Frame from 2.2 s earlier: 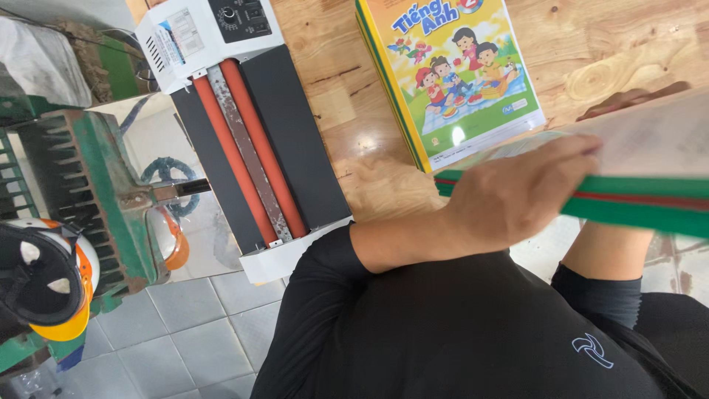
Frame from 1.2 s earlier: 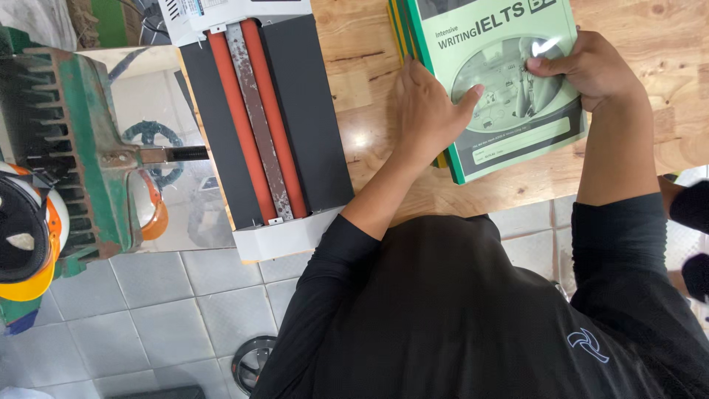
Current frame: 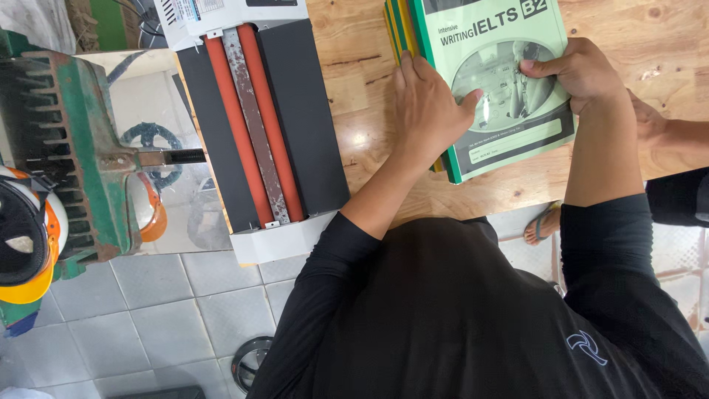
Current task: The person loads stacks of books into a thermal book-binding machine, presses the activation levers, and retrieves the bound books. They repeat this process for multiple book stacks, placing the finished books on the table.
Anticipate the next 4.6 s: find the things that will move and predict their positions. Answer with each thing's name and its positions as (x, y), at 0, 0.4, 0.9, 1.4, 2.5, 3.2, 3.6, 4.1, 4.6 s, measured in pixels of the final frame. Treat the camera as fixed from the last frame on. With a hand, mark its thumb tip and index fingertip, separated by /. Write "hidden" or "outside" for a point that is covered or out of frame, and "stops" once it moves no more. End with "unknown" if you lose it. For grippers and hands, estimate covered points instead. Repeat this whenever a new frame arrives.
stack of books with green IELTS cover: (493, 80) (492, 79) (496, 74) (523, 85) (603, 98) (616, 79) (617, 84) (613, 81) (628, 66)
left hand: (479, 95)/(415, 58) (479, 92)/(417, 54) (457, 64)/(404, 36) (506, 61)/(450, 26) (543, 117)/(521, 74) (553, 115)/(515, 78) (554, 114)/(513, 88) (560, 114)/(521, 92) (555, 100)/(525, 82)
right hand: (524, 65)/(524, 60) (523, 65)/(522, 61) (527, 62)/(526, 58) (546, 73)/(546, 58) (588, 115)/(617, 82) (565, 112)/(589, 85) (579, 108)/(603, 81) (577, 108)/(598, 77) (574, 100)/(594, 69)

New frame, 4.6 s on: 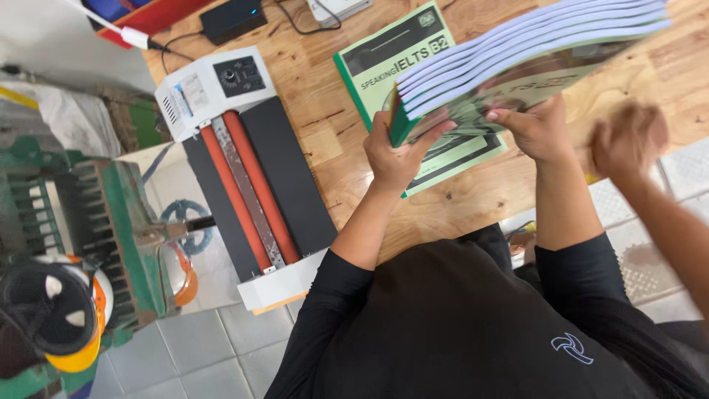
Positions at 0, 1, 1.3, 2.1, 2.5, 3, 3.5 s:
stack of books with green IELTS cover: (510, 80) (445, 155) outside outside outside outside outside
left hand: (446, 122)/(416, 113) (475, 226)/(435, 249) outside outside outside outside outside
right hand: (487, 115)/(496, 85) (478, 169)/(459, 155) outside outside outside outside outside

